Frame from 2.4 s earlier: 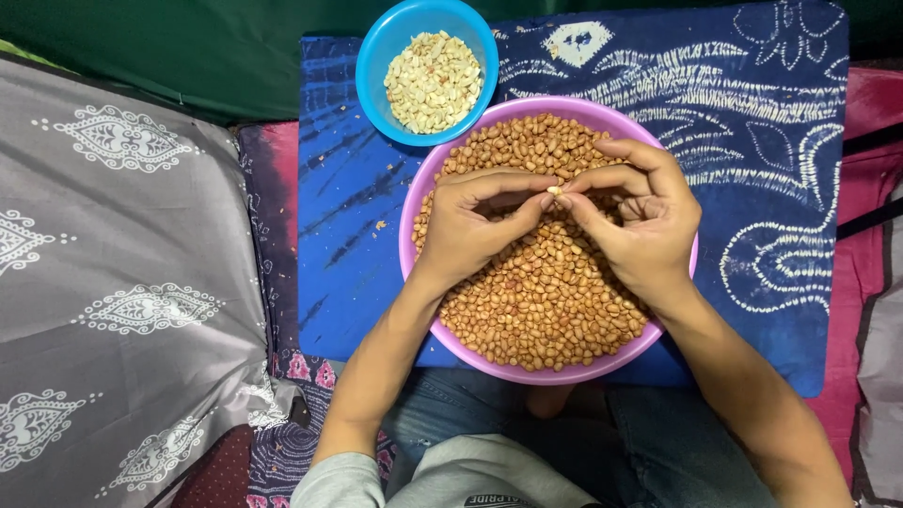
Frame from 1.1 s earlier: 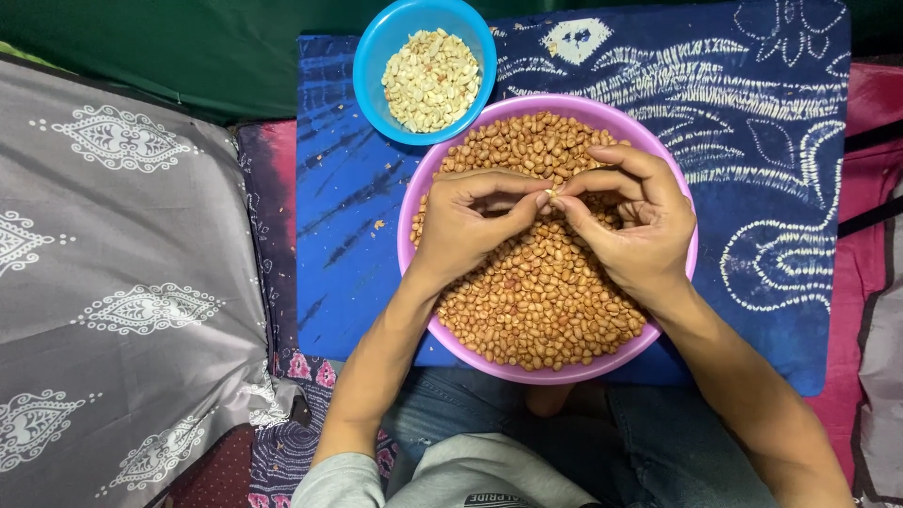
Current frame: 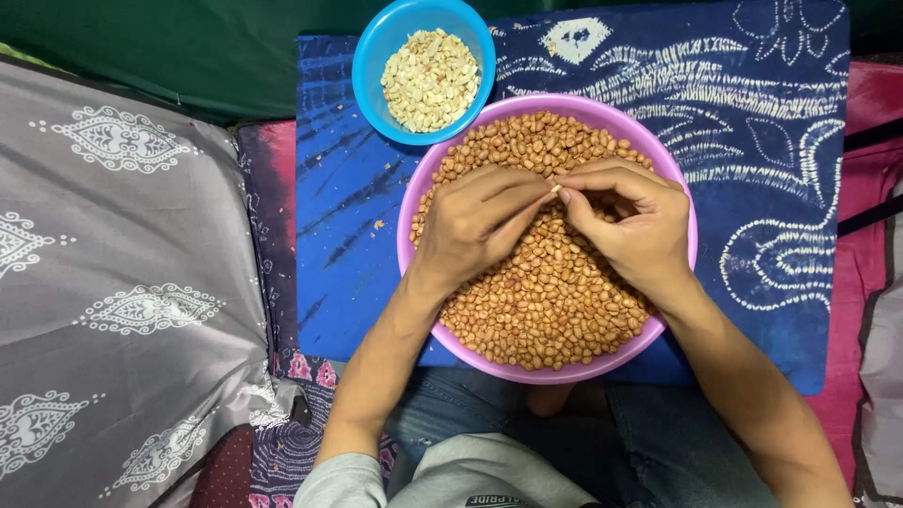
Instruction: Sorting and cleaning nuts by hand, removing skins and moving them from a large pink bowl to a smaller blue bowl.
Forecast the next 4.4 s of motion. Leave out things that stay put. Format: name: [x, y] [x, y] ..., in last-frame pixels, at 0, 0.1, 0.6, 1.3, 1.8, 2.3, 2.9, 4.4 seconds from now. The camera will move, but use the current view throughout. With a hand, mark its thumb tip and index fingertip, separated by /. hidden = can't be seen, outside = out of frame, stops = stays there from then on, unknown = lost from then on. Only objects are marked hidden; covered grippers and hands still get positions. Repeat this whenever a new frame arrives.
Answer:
left hand: [540, 192]/[553, 190] [544, 198]/[554, 197] [539, 198]/[550, 196] [540, 195]/[550, 193] [539, 200]/[546, 201] [516, 193]/[524, 185] [525, 210]/[543, 193] [446, 140]/[432, 113]
right hand: [560, 195]/[564, 186] [562, 197]/[566, 194] [572, 191]/[566, 182] [556, 191]/[557, 178] [571, 192]/[574, 177] [578, 174]/[582, 156] [572, 176]/[559, 158] [474, 98]/[434, 71]

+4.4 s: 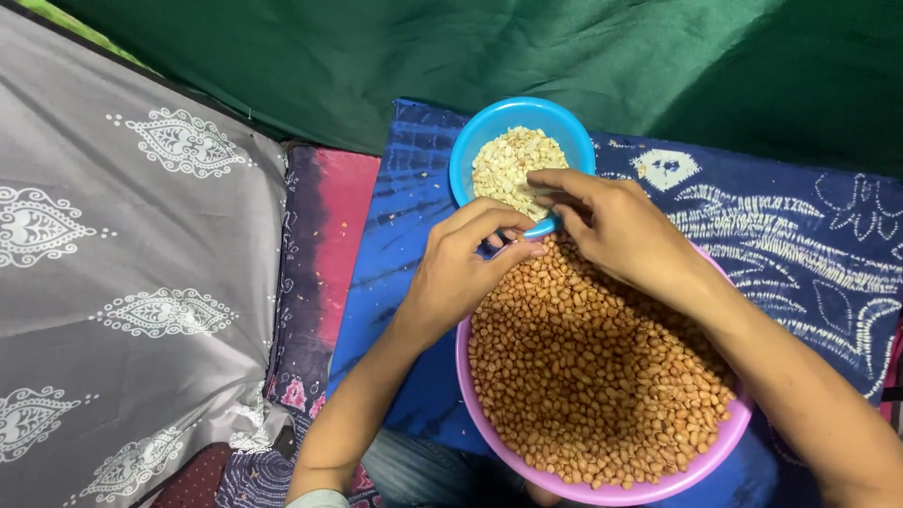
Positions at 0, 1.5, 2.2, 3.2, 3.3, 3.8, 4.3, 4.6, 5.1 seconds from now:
left hand: [543, 248]/[536, 223] [622, 280]/[620, 244] [636, 303]/[641, 292] [614, 291]/[619, 285] [615, 295]/[626, 292] [589, 268]/[607, 259] [586, 270]/[616, 261] [583, 260]/[603, 223] [576, 309]/[606, 266]
right hand: [566, 211]/[534, 178] [642, 299]/[655, 274] [631, 297]/[637, 294] [654, 289]/[645, 272] [660, 288]/[643, 269] [636, 339]/[597, 308] [674, 260]/[639, 231] [663, 251]/[613, 205] [645, 316]/[611, 260]

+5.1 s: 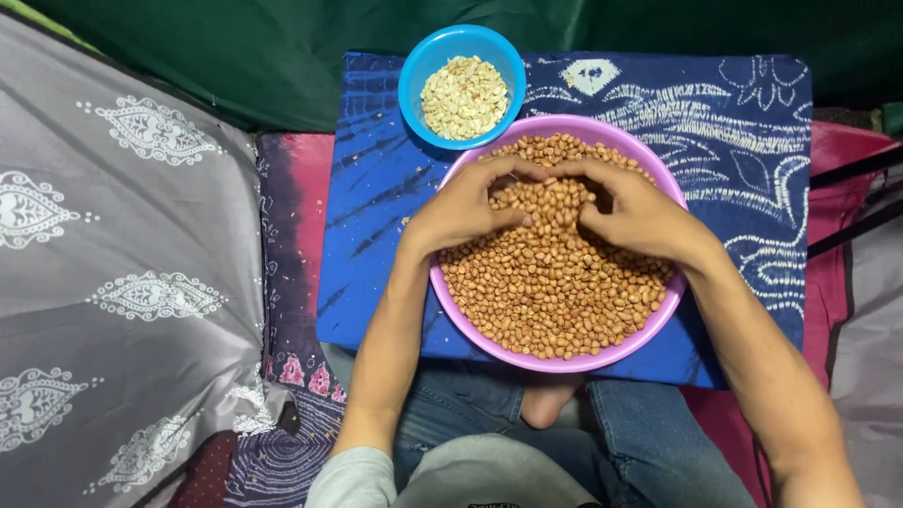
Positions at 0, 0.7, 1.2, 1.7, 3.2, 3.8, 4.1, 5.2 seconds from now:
left hand: [528, 219]/[548, 176] [540, 224]/[545, 183] [538, 215]/[547, 184] [547, 206]/[551, 188] [532, 234]/[531, 224] [529, 210]/[543, 206] [537, 199]/[550, 186] [537, 206]/[544, 190]
right hand: [588, 215]/[552, 173] [564, 218]/[548, 171] [565, 218]/[557, 178] [564, 203]/[560, 198] [565, 221]/[548, 213] [571, 218]/[553, 195] [568, 213]/[558, 181] [567, 214]/[546, 173]

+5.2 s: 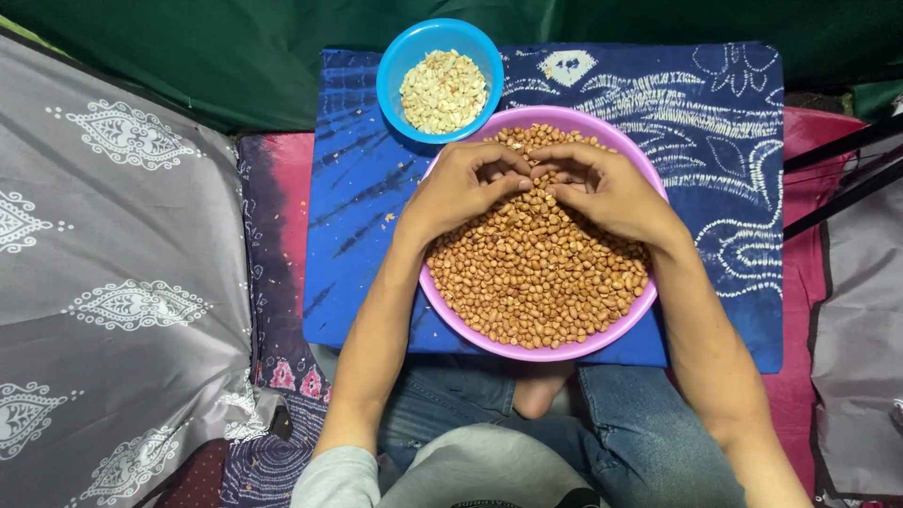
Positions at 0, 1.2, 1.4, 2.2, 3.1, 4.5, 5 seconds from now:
left hand: [522, 187]/[529, 171] [535, 202]/[542, 177] [537, 197]/[542, 170] [533, 193]/[531, 165] [541, 190]/[543, 173] stops
right hand: [553, 195]/[531, 155] [551, 193]/[545, 140] [546, 195]/[543, 148] [548, 182]/[548, 174] [542, 185]/[546, 172] [552, 184]/[560, 178] [555, 179]/[556, 166]

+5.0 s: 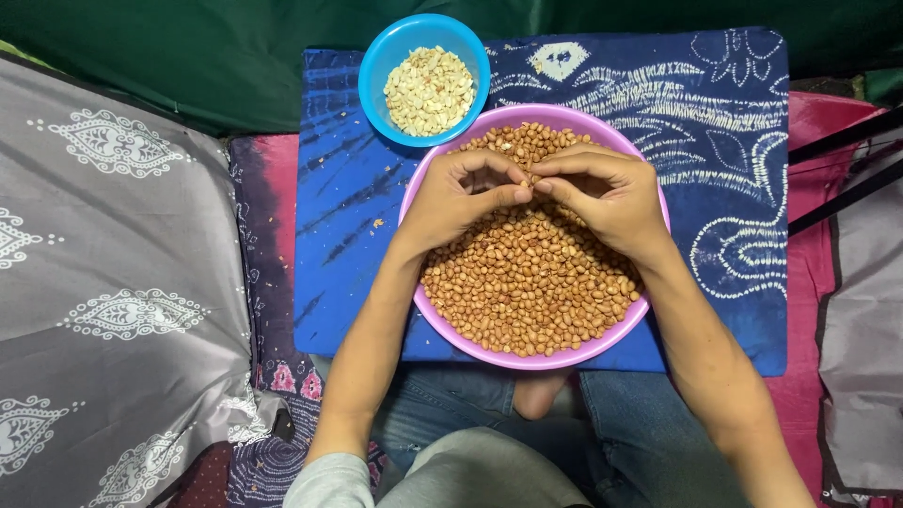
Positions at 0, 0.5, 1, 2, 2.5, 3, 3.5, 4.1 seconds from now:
left hand: [529, 200]/[525, 180] [529, 184]/[532, 167] [522, 181]/[527, 166] [526, 186]/[530, 170] [529, 188]/[527, 168] [528, 194]/[525, 182] [528, 198]/[526, 185] [519, 186]/[523, 175]
right hand: [541, 183]/[542, 170] [543, 183]/[545, 156] [543, 174]/[545, 167] [537, 181]/[540, 178] [544, 180]/[546, 150] [539, 180]/[545, 153] [541, 187]/[551, 156] [548, 207]/[542, 208]

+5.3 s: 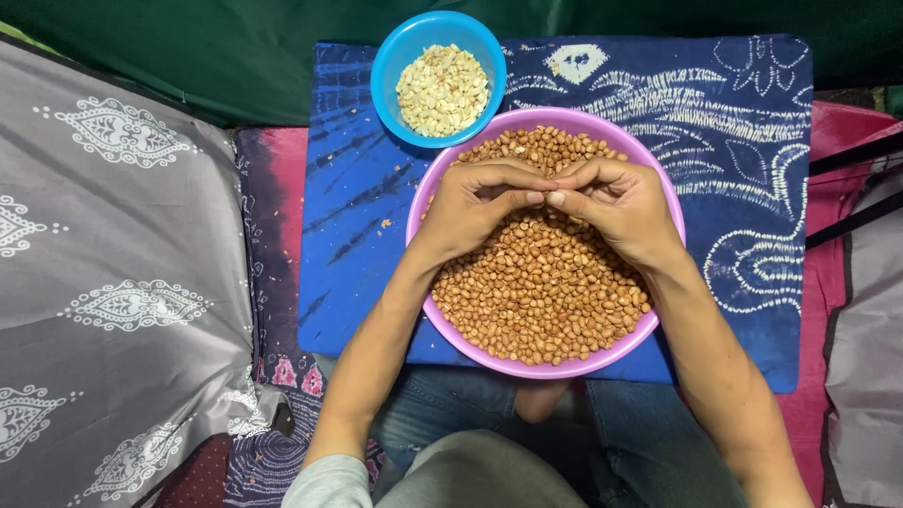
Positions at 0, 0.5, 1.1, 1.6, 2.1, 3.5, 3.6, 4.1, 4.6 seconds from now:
light brown peanut: hidden [547, 184] [546, 187] [565, 180] [539, 197] [548, 189] stops
left hand: [541, 198]/[549, 185] [539, 190]/[542, 173] [542, 192]/[541, 173] [538, 200]/[530, 159] [546, 207]/[539, 163] [534, 191]/[541, 185] [533, 191]/[542, 185] [531, 196]/[541, 188] [535, 196]/[546, 193]
right hand: [556, 204]/[560, 191] [550, 195]/[560, 171] [554, 191]/[558, 188] [569, 185]/[579, 172] [548, 207]/[543, 186] [551, 201]/[554, 191] [552, 200]/[553, 190] [549, 201]/[550, 193] [555, 198]/[550, 194]

